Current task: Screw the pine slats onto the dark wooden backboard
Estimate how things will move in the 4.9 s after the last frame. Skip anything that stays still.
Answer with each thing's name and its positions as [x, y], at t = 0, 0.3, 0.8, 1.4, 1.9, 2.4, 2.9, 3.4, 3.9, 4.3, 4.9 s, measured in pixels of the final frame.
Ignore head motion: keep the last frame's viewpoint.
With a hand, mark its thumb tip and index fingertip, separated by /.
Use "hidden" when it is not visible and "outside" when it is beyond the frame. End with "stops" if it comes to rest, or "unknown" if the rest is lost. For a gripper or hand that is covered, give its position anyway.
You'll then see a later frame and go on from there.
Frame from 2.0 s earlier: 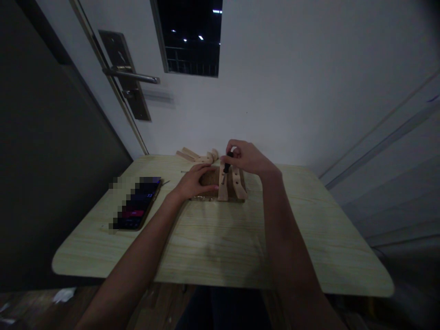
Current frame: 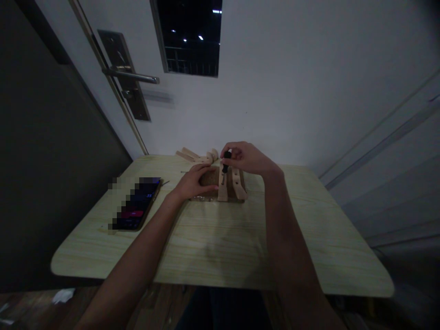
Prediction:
black-handled screwdriver: [226, 165] [226, 166] [228, 158] [231, 161] [229, 159] [227, 159] [225, 159] [225, 160] [225, 158] [230, 156] [239, 147]
left hand: [218, 189]/[216, 170] [218, 189]/[216, 170] [218, 189]/[216, 170] [218, 189]/[216, 170] [218, 188]/[216, 170] [218, 188]/[215, 170] [218, 189]/[216, 170] [218, 188]/[216, 169] [219, 188]/[216, 170] [218, 190]/[216, 170] [216, 180]/[217, 173]
right hand: [221, 162]/[222, 160] [222, 163]/[225, 164] [219, 150]/[233, 153] [225, 154]/[236, 156] [224, 154]/[232, 155] [221, 154]/[226, 154] [220, 156]/[222, 156] [223, 154]/[215, 152] [219, 152]/[225, 150] [217, 157]/[225, 158] [228, 145]/[228, 148]

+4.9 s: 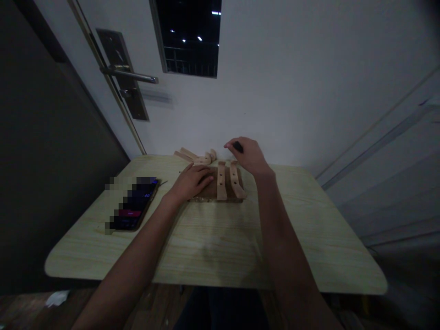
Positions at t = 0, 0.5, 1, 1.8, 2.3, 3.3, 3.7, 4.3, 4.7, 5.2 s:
black-handled screwdriver: [237, 148] [231, 160] [236, 166] [246, 167] [246, 168] [247, 168] [248, 168] [250, 166] [257, 166] [235, 174]
left hand: [214, 180]/[215, 173] [222, 187]/[220, 172] [218, 173]/[218, 160] [222, 166]/[226, 160] [221, 165]/[225, 160] [215, 196]/[216, 188] [216, 195]/[217, 186] [221, 168]/[209, 160] stops
right hand: [227, 145]/[227, 149] [223, 168]/[222, 163] [229, 164]/[224, 162] [230, 166]/[232, 161] [229, 168]/[233, 165] [231, 166]/[235, 165] [231, 165]/[236, 165] [235, 164]/[240, 158] [267, 147]/[254, 160] [225, 167]/[228, 179]

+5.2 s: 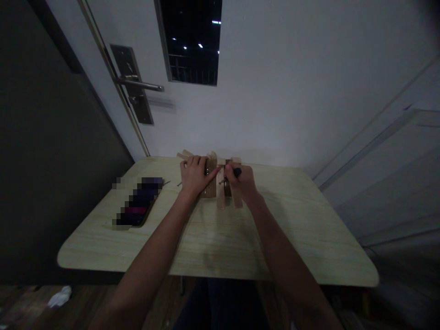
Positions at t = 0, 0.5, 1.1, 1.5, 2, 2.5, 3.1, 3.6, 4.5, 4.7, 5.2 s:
black-handled screwdriver: [234, 173] [229, 170] [222, 170] [219, 171] [222, 170] [217, 169] [224, 169] stops
right hand: [225, 166]/[227, 177] [217, 167]/[226, 167] [220, 168]/[213, 161] [220, 168]/[208, 159] [215, 167]/[211, 163] [216, 169]/[208, 159] [221, 169]/[214, 160] [219, 170]/[218, 162] [224, 171]/[216, 157] [218, 172]/[212, 161] [222, 173]/[213, 164]

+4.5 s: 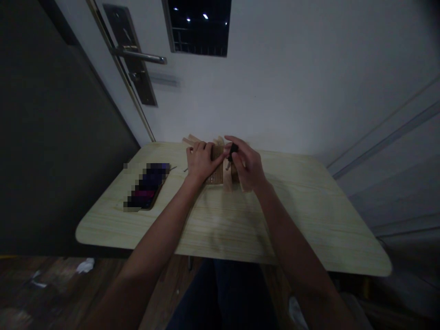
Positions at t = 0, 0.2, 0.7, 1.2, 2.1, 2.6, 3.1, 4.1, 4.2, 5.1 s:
right hand: [232, 155]/[224, 139] [226, 156]/[220, 143] [230, 156]/[221, 147] [222, 157]/[221, 149] [229, 154]/[221, 145] [226, 154]/[226, 147] [230, 153]/[227, 139] [225, 158]/[223, 142] [226, 158]/[223, 140] [224, 161]/[224, 141]

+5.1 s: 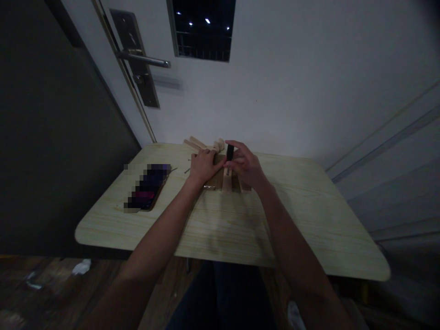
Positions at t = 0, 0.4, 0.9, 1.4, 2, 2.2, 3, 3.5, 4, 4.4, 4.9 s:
left hand: [226, 159]/[216, 157] [226, 160]/[217, 157] [226, 160]/[217, 156] [226, 160]/[217, 156] [224, 160]/[216, 157] [225, 160]/[215, 157] [226, 160]/[217, 157] [227, 160]/[217, 158] [226, 162]/[217, 158] [227, 161]/[217, 158] [227, 161]/[229, 150]
right hand: [225, 164]/[225, 144] [227, 163]/[225, 143] [226, 164]/[225, 144] [226, 162]/[226, 144] [228, 162]/[229, 144] [226, 164]/[229, 145] [224, 165]/[229, 144] [232, 163]/[236, 143] [236, 160]/[233, 142] [230, 161]/[231, 142] [231, 160]/[233, 144]

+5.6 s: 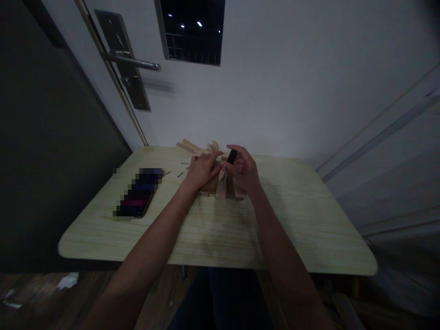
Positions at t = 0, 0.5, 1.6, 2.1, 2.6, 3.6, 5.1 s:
right hand: [224, 164]/[228, 148] [228, 162]/[228, 146] [235, 159]/[230, 145] [231, 160]/[229, 146] [227, 162]/[228, 148] [229, 163]/[228, 146] [225, 166]/[227, 147]

